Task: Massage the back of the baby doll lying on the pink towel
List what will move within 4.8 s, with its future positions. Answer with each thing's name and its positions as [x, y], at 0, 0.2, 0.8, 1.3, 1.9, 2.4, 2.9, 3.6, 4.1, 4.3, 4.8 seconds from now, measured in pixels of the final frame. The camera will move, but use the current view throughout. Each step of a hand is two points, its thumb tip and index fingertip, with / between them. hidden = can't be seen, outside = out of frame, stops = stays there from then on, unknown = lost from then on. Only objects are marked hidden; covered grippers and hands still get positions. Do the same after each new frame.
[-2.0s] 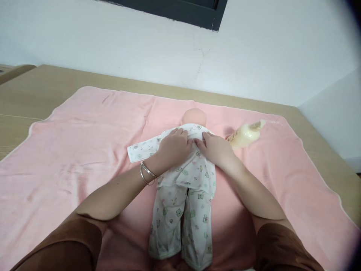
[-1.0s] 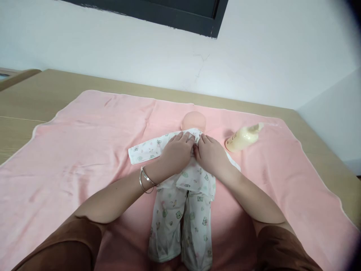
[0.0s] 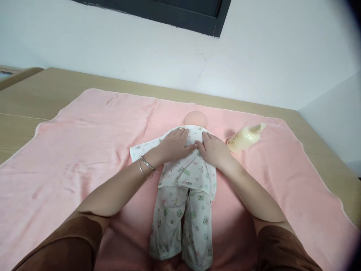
left hand: [197, 144]/[188, 131] [198, 159]/[193, 137] [196, 171]/[197, 144] [198, 159]/[193, 137] [197, 153]/[190, 132] [197, 144]/[190, 132] [197, 149]/[189, 134] [194, 155]/[194, 142] [189, 155]/[193, 143] [190, 147]/[191, 136] [188, 137]/[187, 140]
right hand: [198, 141]/[201, 137] [198, 147]/[198, 137] [198, 151]/[198, 139] [198, 147]/[198, 136] [197, 148]/[196, 136] [199, 141]/[203, 138] [200, 147]/[201, 141] [197, 153]/[198, 141] [195, 153]/[198, 140] [196, 147]/[200, 139] [195, 145]/[198, 134]

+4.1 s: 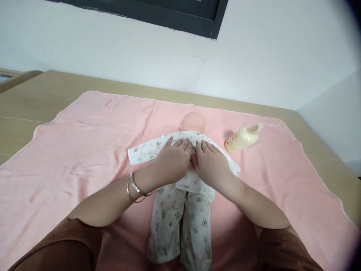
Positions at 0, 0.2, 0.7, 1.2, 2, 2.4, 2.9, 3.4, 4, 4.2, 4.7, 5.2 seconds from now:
left hand: [187, 156]/[192, 144] [189, 148]/[189, 137] [186, 138]/[186, 141] [183, 130]/[185, 139] [212, 132]/[219, 127] [239, 126]/[252, 132] [218, 136]/[232, 144] [187, 129]/[206, 132] unknown
right hand: [193, 154]/[197, 141] [195, 148]/[198, 140] [193, 146]/[196, 134] [184, 155]/[183, 138] [271, 128]/[249, 116] [264, 137]/[253, 140] [262, 136]/[252, 133] [255, 130]/[253, 121] [169, 211]/[184, 164] [161, 244]/[151, 192] [164, 197]/[171, 153] [184, 152]/[176, 144]

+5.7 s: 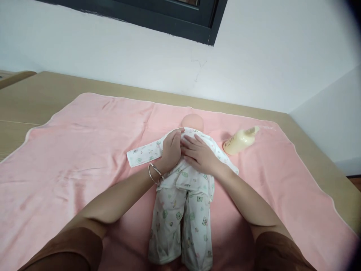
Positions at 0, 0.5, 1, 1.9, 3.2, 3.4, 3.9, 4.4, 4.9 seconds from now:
left hand: [178, 133]/[186, 132] [177, 134]/[185, 133] [180, 135]/[186, 132] [188, 142]/[189, 136] [187, 142]/[185, 140] [188, 151]/[190, 143] [187, 141]/[185, 142] [186, 139]/[185, 139] [185, 149]/[185, 146]
right hand: [184, 156]/[177, 147] [186, 150]/[183, 138] [189, 147]/[183, 137] [195, 144]/[197, 133] [194, 146]/[197, 143] [194, 153]/[194, 144] [191, 149]/[196, 141] [191, 147]/[196, 133] [193, 153]/[192, 145]

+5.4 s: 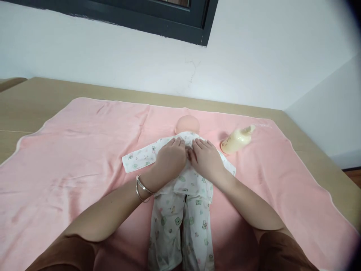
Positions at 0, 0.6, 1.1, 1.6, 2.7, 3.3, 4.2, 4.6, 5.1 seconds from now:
left hand: [184, 148]/[184, 143] [186, 151]/[187, 140] [185, 142]/[184, 141] [185, 143]/[182, 144] [186, 156]/[190, 147] [186, 157]/[188, 151] [181, 130]/[183, 145] [180, 128]/[185, 141] [196, 166]/[201, 152]
right hand: [190, 149]/[192, 140] [191, 149]/[191, 137] [192, 147]/[195, 146] [191, 146]/[192, 140] [190, 156]/[188, 144] [190, 156]/[188, 145] [182, 158]/[182, 142] [185, 157]/[179, 143] [202, 145]/[196, 139]

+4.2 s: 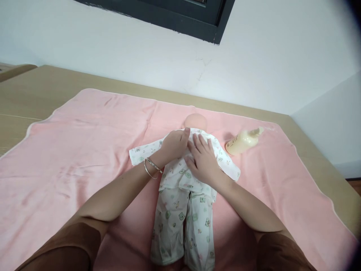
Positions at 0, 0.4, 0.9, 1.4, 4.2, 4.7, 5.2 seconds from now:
baby doll in white patterned pajamas: [188, 179] [188, 179] [192, 179] [187, 186] stops
left hand: [189, 127]/[190, 142] [189, 126]/[192, 138] [202, 164]/[207, 151] [247, 126]/[251, 131] unknown
right hand: [188, 156]/[189, 139] [191, 155]/[186, 141] [209, 144]/[203, 138] [253, 129]/[245, 127] unknown

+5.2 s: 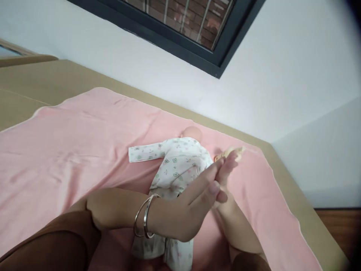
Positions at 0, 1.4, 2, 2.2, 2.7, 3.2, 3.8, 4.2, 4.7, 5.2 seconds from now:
baby doll in white patterned pajamas: [176, 188] [180, 182] stops
left hand: [221, 201]/[236, 163] [185, 148]/[189, 143] [184, 150]/[189, 144] [185, 150]/[189, 144] [184, 152]/[189, 143] [187, 154]/[191, 147] [188, 155]/[191, 149] [188, 155]/[190, 148] [186, 161]/[194, 156] [190, 159]/[190, 145]
right hand: [184, 186]/[188, 158] [184, 164]/[187, 150] [185, 164]/[184, 151] [184, 160]/[180, 149] [187, 158]/[198, 147] [192, 154]/[195, 145] [193, 154]/[194, 146] [195, 153]/[197, 156] [193, 161]/[193, 155] [194, 152]/[194, 152]

